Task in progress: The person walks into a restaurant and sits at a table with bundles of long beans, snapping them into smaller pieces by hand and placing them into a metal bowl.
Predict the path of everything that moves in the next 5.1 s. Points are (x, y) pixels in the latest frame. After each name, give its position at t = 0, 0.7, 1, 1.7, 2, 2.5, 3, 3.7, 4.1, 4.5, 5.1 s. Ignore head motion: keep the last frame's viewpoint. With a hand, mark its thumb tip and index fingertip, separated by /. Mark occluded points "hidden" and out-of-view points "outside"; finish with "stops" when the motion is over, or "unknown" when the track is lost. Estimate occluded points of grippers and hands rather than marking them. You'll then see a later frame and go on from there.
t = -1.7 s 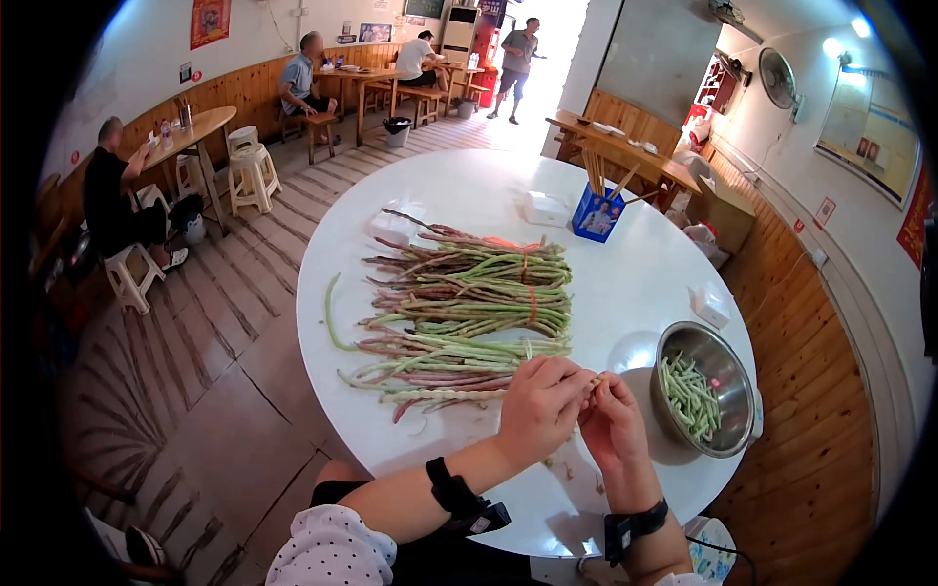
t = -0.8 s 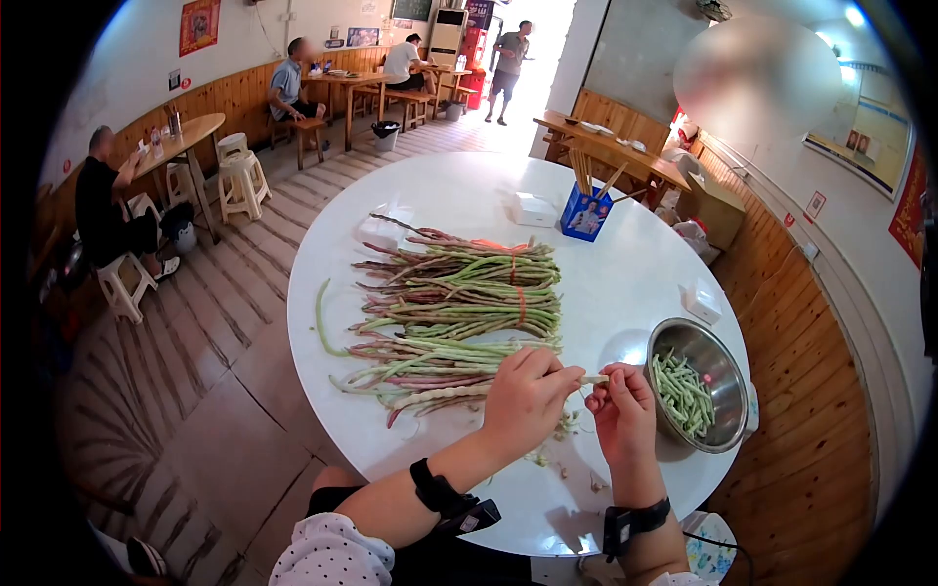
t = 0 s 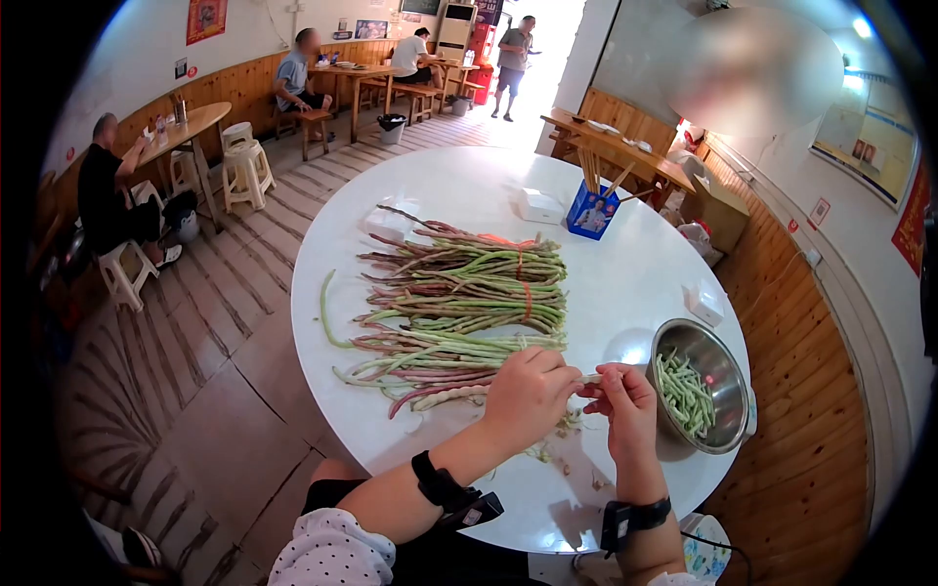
left hand: (576, 386)/(576, 378) (577, 376)/(584, 363) (581, 382)/(586, 370) (582, 387)/(591, 376) (588, 392)/(598, 382) (578, 391)/(597, 371) (576, 383)/(582, 368) (582, 376)/(590, 359) (579, 376)/(585, 361) (578, 382)/(590, 368) (577, 380)/(592, 366)
right hand: (610, 372)/(601, 370) (593, 385)/(599, 359) (601, 385)/(606, 368) (598, 384)/(588, 386) (595, 388)/(589, 393) (593, 390)/(575, 392) (626, 367)/(611, 365) (598, 381)/(586, 373) (622, 375)/(611, 369) (602, 378)/(590, 383) (604, 382)/(593, 378)

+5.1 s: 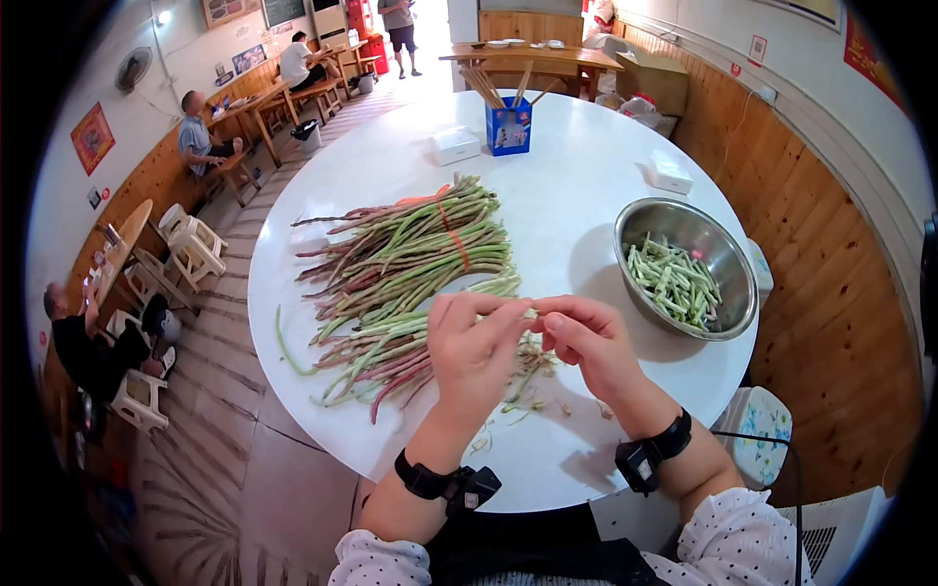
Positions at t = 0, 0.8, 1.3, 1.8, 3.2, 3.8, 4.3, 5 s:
pale green long bean: (531, 314) (548, 340) (482, 307) (538, 300) (510, 323) (543, 324) (542, 325) (534, 329)
left hand: (519, 323)/(525, 304) (538, 339)/(547, 327) (414, 281)/(415, 279) (520, 312)/(514, 285) (515, 305)/(516, 311) (537, 329)/(550, 319) (544, 335)/(536, 318) (532, 340)/(540, 328)
right hand: (551, 315)/(538, 314) (554, 323)/(548, 332) (554, 318)/(548, 291) (576, 289)/(560, 290) (529, 342)/(532, 332) (571, 291)/(559, 274) (552, 316)/(549, 318) (550, 323)/(535, 331)

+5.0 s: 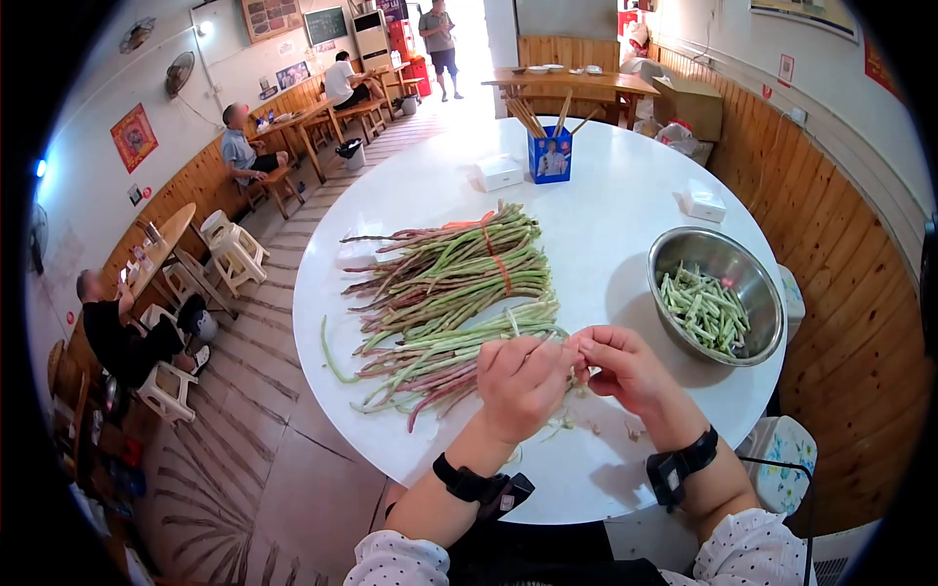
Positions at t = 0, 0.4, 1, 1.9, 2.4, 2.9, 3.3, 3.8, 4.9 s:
pale green long bean: (569, 349) (583, 354) (550, 341) (565, 340) (570, 335) (559, 340) (574, 359) (536, 344) hidden
left hand: (566, 359)/(575, 347) (575, 369)/(581, 357) (532, 319)/(533, 307) (569, 341)/(568, 329) (570, 334)/(589, 338) (565, 334)/(585, 331) (569, 337)/(583, 338) (505, 299)/(517, 296) (481, 355)/(478, 348)
right hand: (584, 344)/(570, 351) (590, 354)/(579, 359) (597, 335)/(587, 338) (584, 339)/(580, 329) (594, 328)/(583, 321) (702, 269)/(713, 249) (590, 343)/(591, 334) (585, 359)/(586, 355) (591, 341)/(594, 336)

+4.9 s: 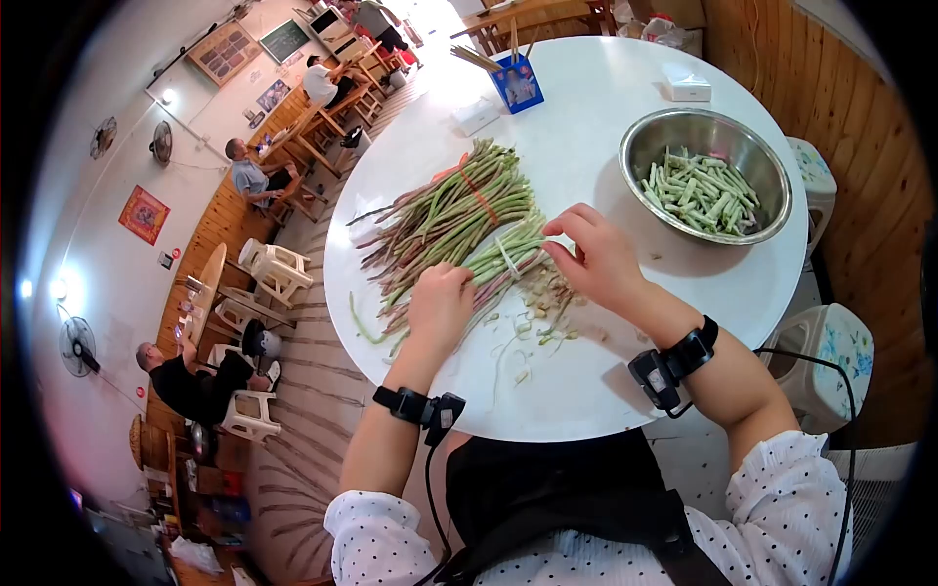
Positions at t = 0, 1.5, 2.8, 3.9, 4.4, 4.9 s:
pale green long bean: hidden (473, 285) (432, 456) (405, 393) (409, 436) (405, 438)
left hand: (470, 286)/(468, 280) (413, 335)/(410, 332) (431, 405)/(450, 386) (412, 401)/(399, 385) (372, 404)/(380, 401) (378, 407)/(395, 395)
right hand: (554, 245)/(557, 240) (561, 239)/(556, 239) (427, 359)/(411, 351) (438, 373)/(436, 377) (459, 305)/(459, 306) (431, 313)/(426, 309)

